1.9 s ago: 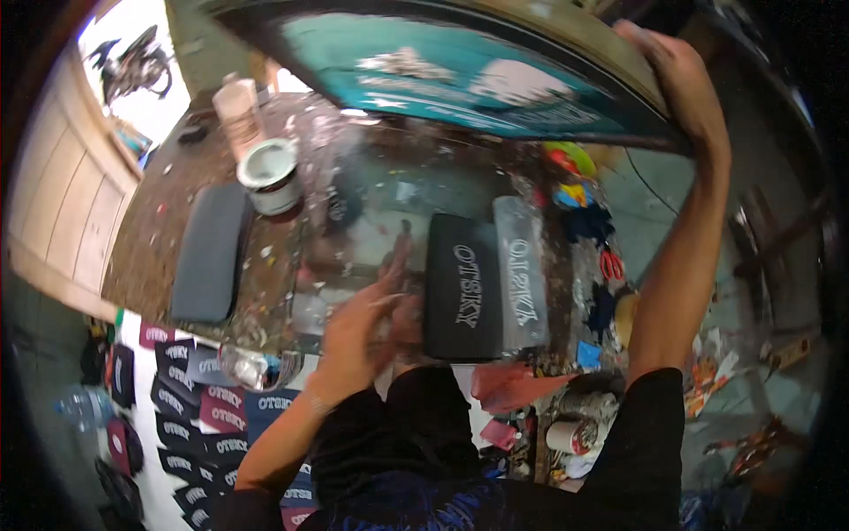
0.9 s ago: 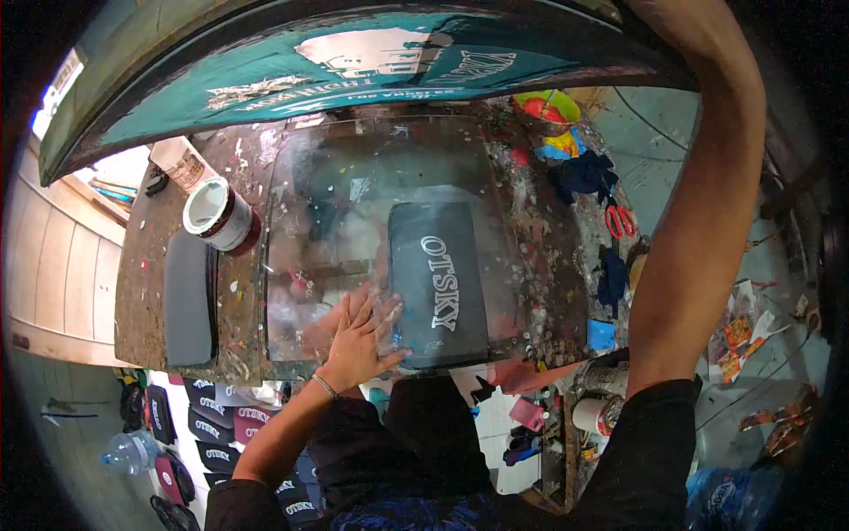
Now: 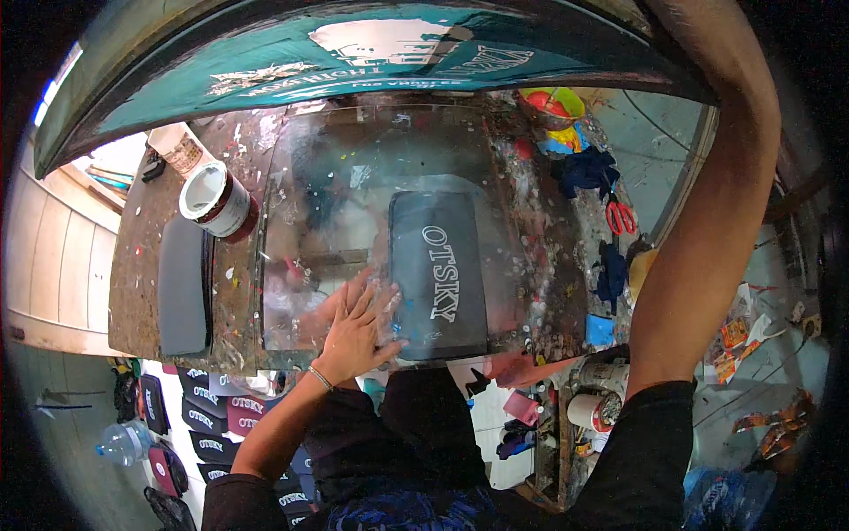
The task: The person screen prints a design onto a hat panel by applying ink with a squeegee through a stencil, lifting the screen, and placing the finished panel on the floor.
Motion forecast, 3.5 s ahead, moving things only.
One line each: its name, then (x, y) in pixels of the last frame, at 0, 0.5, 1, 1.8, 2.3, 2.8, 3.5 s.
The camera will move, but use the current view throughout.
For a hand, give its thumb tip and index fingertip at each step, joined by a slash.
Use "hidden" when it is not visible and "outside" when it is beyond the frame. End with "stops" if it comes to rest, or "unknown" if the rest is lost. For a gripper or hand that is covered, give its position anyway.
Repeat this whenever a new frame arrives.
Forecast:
wooden screen printing frame with teal mesh: (371, 60) (373, 64) (376, 65) (368, 251) stops
small wooden squeegee: hidden hidden hidden (456, 354) (452, 324) (442, 217) (450, 294)
clear plastic alignment sheet: (444, 269) (442, 270) (461, 266) (545, 235) stops
left hand: (402, 343)/(398, 291) (402, 342)/(395, 290) (448, 307)/(430, 259) (358, 394)/(339, 364) (366, 387)/(352, 366) stops
right hand: outside outside outside (467, 370)/(471, 340) (476, 325)/(457, 303) (455, 220)/(443, 207) (470, 297)/(454, 280)

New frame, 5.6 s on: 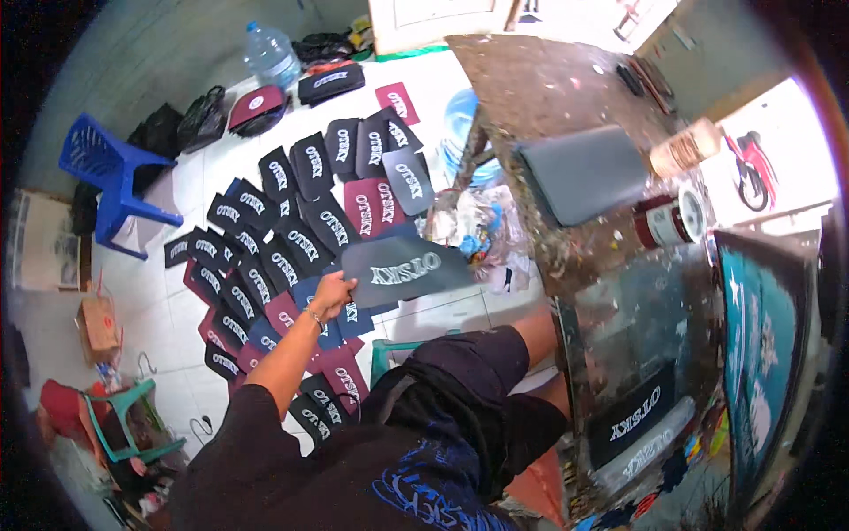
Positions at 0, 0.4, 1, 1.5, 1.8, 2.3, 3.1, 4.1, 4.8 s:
wooden screen printing frame with teal mesh: (763, 358) (763, 358) (763, 358) (779, 363) (780, 387) (773, 386) (771, 386) (763, 386) (762, 391)
clear plastic alignment sheet: (646, 451) (646, 451) (646, 451) (646, 451) (640, 436) (618, 399) (618, 402) hidden (618, 405)
grey OTSKY hat panel: (405, 269) (355, 233) (383, 199) stops
left hand: (361, 279)/(364, 276) (356, 250)/(351, 248) (405, 289)/(400, 294) (618, 418)/(643, 406) (599, 468)/(622, 458) (568, 395)/(607, 374) (573, 393)/(609, 376) unknown

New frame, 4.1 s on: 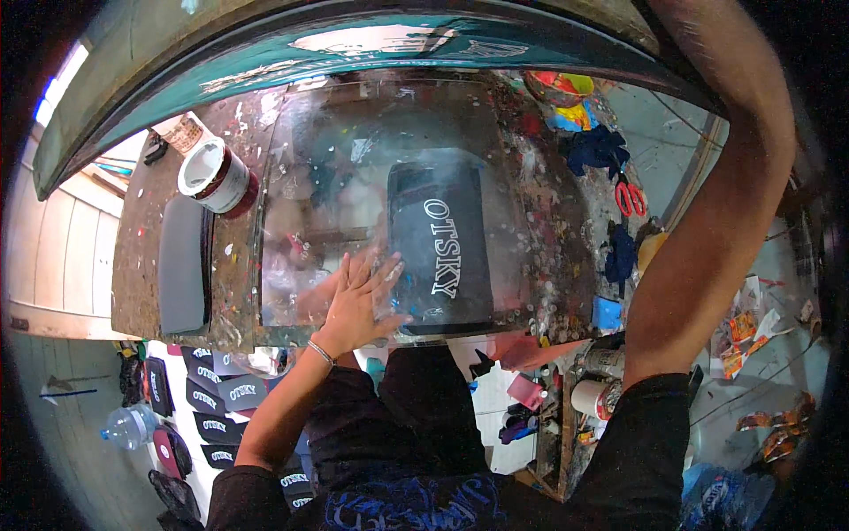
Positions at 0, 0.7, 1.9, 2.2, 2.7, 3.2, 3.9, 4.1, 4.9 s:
wooden screen printing frame with teal mesh: (365, 50) (376, 50) (373, 211) (380, 219) (383, 221) (383, 223) (383, 223) stops
small wooden squeegee: hidden hidden (475, 323) (455, 295) (450, 288) (439, 177) (448, 179) (447, 167) (446, 319)
clear plastic alignment sheet: hidden (449, 246) (579, 213) stops
right hand: outside outside (477, 319)/(506, 280) (476, 306)/(460, 274) (473, 290)/(457, 272) (461, 176)/(447, 160) (469, 180)/(454, 165) (464, 170)/(452, 154) (470, 328)/(457, 308)

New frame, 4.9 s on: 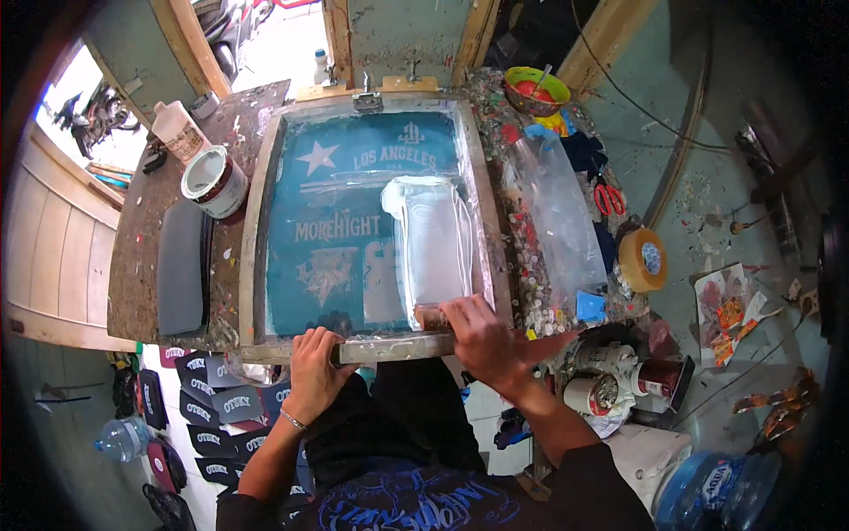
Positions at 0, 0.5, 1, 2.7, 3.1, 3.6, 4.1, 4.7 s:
wooden screen printing frame with teal mesh: (367, 228) (354, 171) (339, 58) (413, 10) (413, 10) (346, 39) (356, 29) (357, 30)
small wooden squeegee: (435, 316) (482, 208) hidden hidden hidden hidden hidden hidden
clear plastic alignment sheet: (557, 219) (557, 219) (557, 219) (557, 219) (557, 219) (557, 219) (548, 195) (433, 248)
black OTSKY hat panel: hidden hidden (416, 202) (266, 426) (241, 436) (241, 436) (241, 436) hidden
dark OTSKY hat panel: hidden hidden (424, 276) (424, 276) (424, 276) (424, 276) (424, 276) (426, 248)
left hand: (355, 362)/(342, 341) (331, 317)/(298, 246) (421, 303)/(415, 268) (295, 433)/(298, 439) (316, 415)/(321, 417) (251, 383)/(263, 383) (599, 296)/(605, 251) (389, 322)/(381, 272)
right hand: (459, 324)/(446, 304) (446, 222)/(522, 192) outside outside outside/(641, 3) outside outside outside

